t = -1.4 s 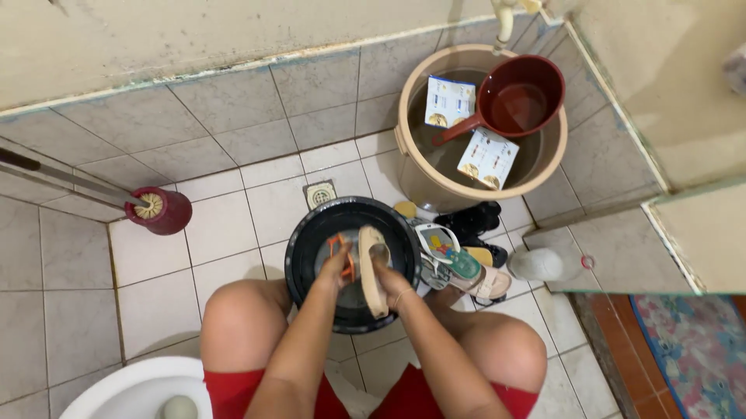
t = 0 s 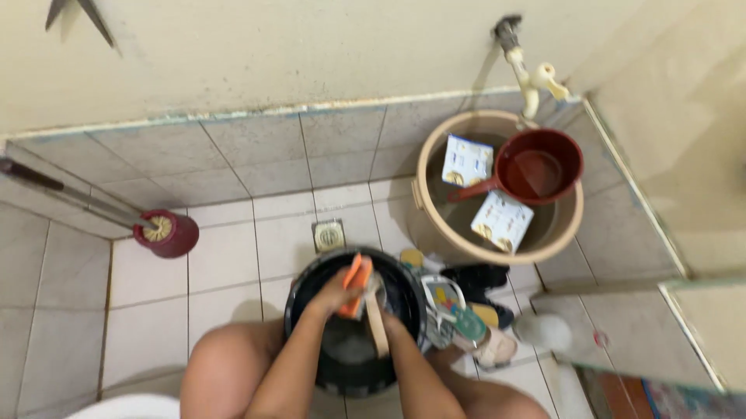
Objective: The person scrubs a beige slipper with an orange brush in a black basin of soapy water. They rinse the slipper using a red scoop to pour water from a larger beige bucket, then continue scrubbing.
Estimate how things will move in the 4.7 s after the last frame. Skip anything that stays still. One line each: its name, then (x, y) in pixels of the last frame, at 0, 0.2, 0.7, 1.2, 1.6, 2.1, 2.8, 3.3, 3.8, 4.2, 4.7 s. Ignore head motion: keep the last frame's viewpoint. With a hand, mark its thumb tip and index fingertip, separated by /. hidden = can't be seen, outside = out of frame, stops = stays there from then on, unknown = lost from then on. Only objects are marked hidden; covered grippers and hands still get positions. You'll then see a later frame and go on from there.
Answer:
orange scrub brush: (356, 285) (388, 253) (428, 326) (384, 252) (388, 269) (423, 349) (426, 337) (388, 247) (429, 334) (434, 362) (405, 279)
beige slipper: (377, 314) (384, 290) (392, 284) (406, 314) (405, 323) (398, 312) (402, 304) (406, 311) (403, 303) (400, 301) (408, 316)
left hand: (366, 290)/(362, 267) (392, 277)/(389, 254) (421, 351)/(427, 310) (392, 289)/(377, 245) (390, 299)/(381, 261) (418, 363)/(409, 306) (419, 362)/(427, 315) (399, 285)/(381, 249) (421, 352)/(410, 299) (427, 373)/(427, 321) (410, 315)/(391, 267)
right hand: (360, 293)/(351, 294) (375, 258)/(358, 261) (390, 265)/(368, 276) (387, 288)/(375, 296) (387, 301)/(376, 297) (393, 296)/(383, 294) (401, 293)/(389, 288) (392, 298)/(382, 291) (396, 294)/(385, 285) (398, 294)/(387, 285) (392, 301)/(381, 290)

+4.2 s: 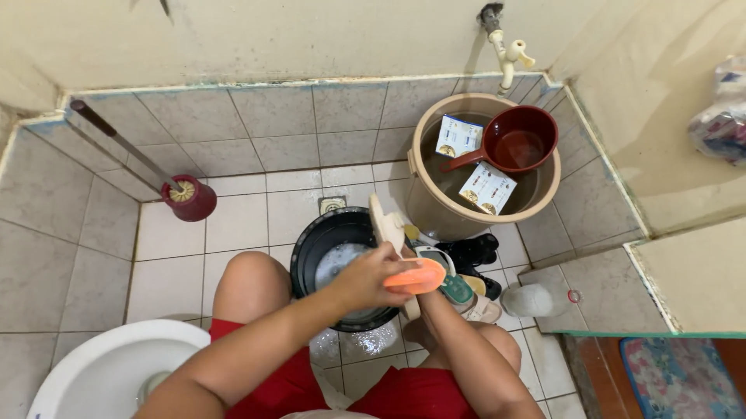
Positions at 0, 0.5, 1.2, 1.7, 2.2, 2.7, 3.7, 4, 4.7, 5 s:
orange scrub brush: (415, 277) (396, 214) (377, 194) (413, 231) (425, 269) (356, 195) (364, 196) (377, 203) (402, 252) (395, 244)
beige slipper: (393, 247) (399, 260) (397, 259) (406, 267) (403, 242) (399, 257) (400, 256) (401, 269) (400, 282) (396, 290)
left hand: (409, 286)/(411, 244) (398, 243)/(386, 204) (385, 214)/(376, 182) (416, 258)/(409, 215) (419, 291)/(430, 256) (346, 184)/(373, 192) (358, 187)/(377, 194) (384, 204)/(377, 184) (409, 258)/(398, 228) (402, 241)/(389, 221)
right hand: (392, 239)/(383, 233) (386, 245)/(378, 237) (385, 243)/(371, 239) (393, 224)/(377, 227) (406, 223)/(389, 222) (395, 238)/(374, 245) (409, 234)/(388, 223) (407, 234)/(397, 211) (410, 241)/(393, 234) (407, 243)/(391, 237)

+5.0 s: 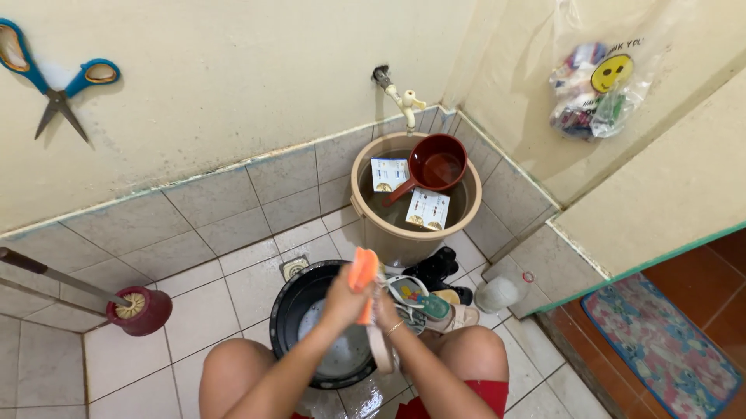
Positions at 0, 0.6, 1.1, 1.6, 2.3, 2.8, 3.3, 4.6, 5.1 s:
orange scrub brush: (364, 279) (335, 246) (324, 250) (317, 253) (318, 255) (373, 273) (355, 249) (331, 238) (351, 245)
beige slipper: (378, 322) (361, 305) (368, 306) (362, 296) (352, 275) (362, 285) (363, 282) stops
left hand: (369, 275)/(353, 260) (348, 244)/(334, 240) (322, 235)/(332, 239) (304, 245)/(324, 240) (310, 251)/(328, 246) (372, 292)/(360, 258) (364, 274)/(348, 245) (344, 250)/(327, 234) (361, 266)/(345, 243)
right hand: (374, 275)/(358, 275) (362, 269)/(355, 264) (381, 277)/(361, 275) (368, 279)/(361, 276) (345, 298)/(362, 260) (358, 295)/(357, 281) (355, 295)/(356, 281) (365, 286)/(369, 271) (360, 286)/(364, 271)

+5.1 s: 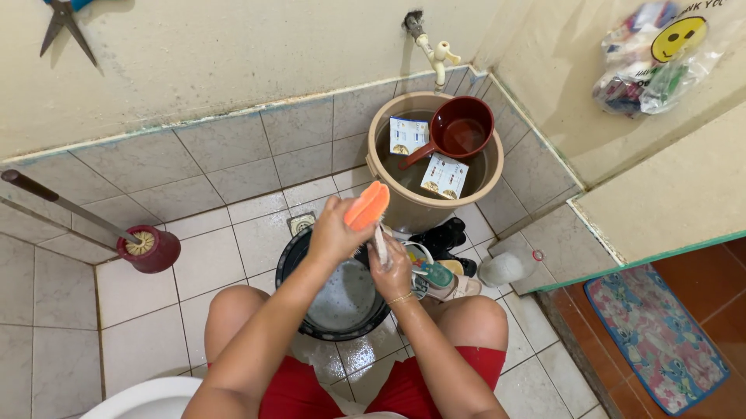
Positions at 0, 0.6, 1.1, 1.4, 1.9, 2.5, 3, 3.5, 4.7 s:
orange scrub brush: (367, 207) (342, 224) (345, 227) (355, 224) (400, 244) (346, 204) (371, 220) (375, 217) (376, 236)
beige slipper: (380, 244) (379, 245) (379, 248) (378, 242) (382, 229) (382, 234) (389, 247) (390, 245) (390, 241)
left hand: (377, 229)/(361, 204) (334, 216)/(357, 212) (337, 228)/(360, 205) (360, 230)/(360, 204) (393, 261)/(387, 217) (353, 221)/(343, 188) (377, 247)/(369, 210) (377, 243)/(366, 209) (382, 241)/(374, 221)
right hand: (372, 249)/(378, 235) (373, 254)/(380, 236) (368, 256)/(375, 237) (369, 251)/(373, 235) (377, 253)/(382, 235) (380, 249)/(381, 233) (379, 253)/(381, 241) (382, 253)/(382, 240) (391, 240)/(394, 225)

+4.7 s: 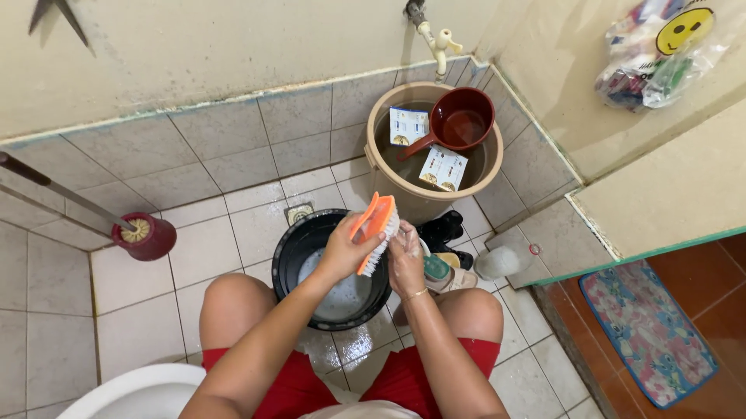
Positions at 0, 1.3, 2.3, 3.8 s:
orange scrub brush: (377, 233) (304, 207) (334, 198) (317, 195)
beige slipper: (390, 239) (359, 232) (371, 249) (373, 248)
left hand: (383, 239)/(374, 218) (302, 195)/(311, 200) (333, 195)/(339, 196) (306, 185)/(330, 187)
right hand: (392, 237)/(394, 223) (404, 245)/(401, 231) (400, 258)/(372, 245) (413, 260)/(384, 254)

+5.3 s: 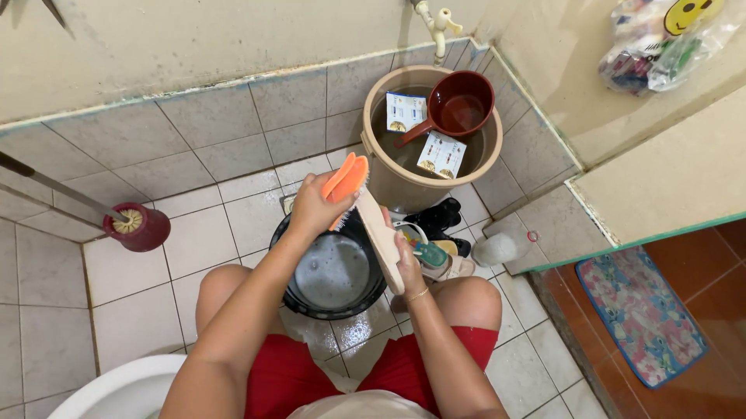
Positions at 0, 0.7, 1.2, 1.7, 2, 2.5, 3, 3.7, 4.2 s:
orange scrub brush: (346, 185) (398, 242) (347, 187) (352, 202) (344, 187) (321, 196) (390, 234) (322, 190) (299, 196)
beige slipper: (379, 240) (387, 224) (378, 246) (381, 247) (376, 244) (372, 250) (378, 230) (377, 241) (359, 232)
left hand: (356, 201)/(338, 177) (399, 266)/(393, 227) (357, 203)/(343, 178) (366, 222)/(351, 197) (358, 209)/(344, 193) (323, 186)/(325, 186) (392, 260)/(379, 220) (317, 179)/(327, 173) (273, 187)/(307, 172)
right hand: (400, 235)/(382, 215) (413, 224)/(393, 209) (397, 244)/(381, 222) (399, 246)/(384, 223) (395, 249)/(381, 226) (394, 248)/(376, 227) (407, 221)/(381, 212) (404, 242)/(381, 214) (386, 250)/(371, 246)

